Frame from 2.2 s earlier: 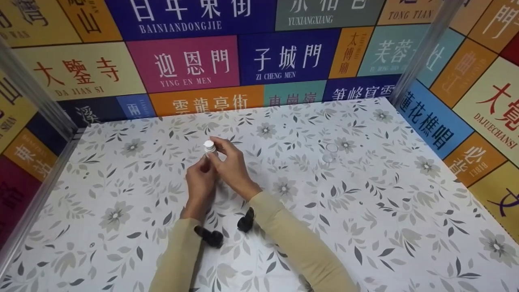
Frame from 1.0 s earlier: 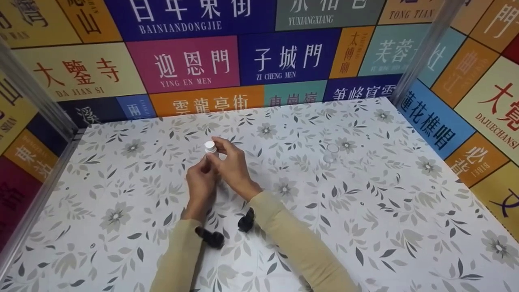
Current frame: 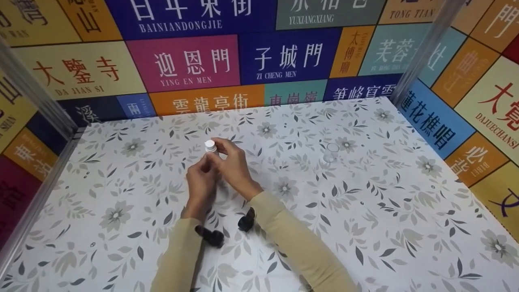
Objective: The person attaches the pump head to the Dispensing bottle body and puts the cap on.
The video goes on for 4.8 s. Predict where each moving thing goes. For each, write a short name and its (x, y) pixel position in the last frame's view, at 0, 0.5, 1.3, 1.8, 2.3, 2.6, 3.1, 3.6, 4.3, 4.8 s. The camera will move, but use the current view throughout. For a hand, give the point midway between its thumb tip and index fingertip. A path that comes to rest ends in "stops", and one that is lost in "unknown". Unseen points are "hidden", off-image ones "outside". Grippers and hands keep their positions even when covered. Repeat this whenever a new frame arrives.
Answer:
right hand: (216, 143) (219, 142) (266, 134) (283, 132) (299, 135) (306, 134) (320, 137) (328, 138) (337, 144) (336, 145)

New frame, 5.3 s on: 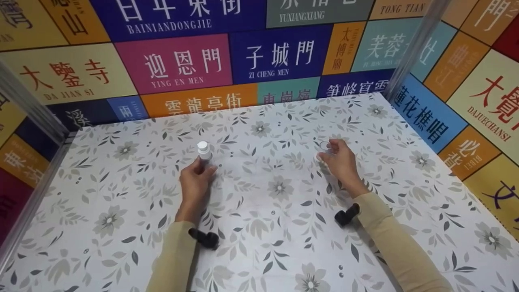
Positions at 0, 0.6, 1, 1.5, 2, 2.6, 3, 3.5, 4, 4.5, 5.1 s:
clear plastic cap: (325, 148) (325, 149) (325, 149) (321, 147) (316, 143) (303, 140) (294, 138) (280, 137) (262, 137) (250, 134) (237, 136)
right hand: (330, 143) (329, 143) (328, 143) (324, 143) (319, 137) (306, 134) (296, 133) (284, 133) (266, 134) (254, 130) (240, 133)

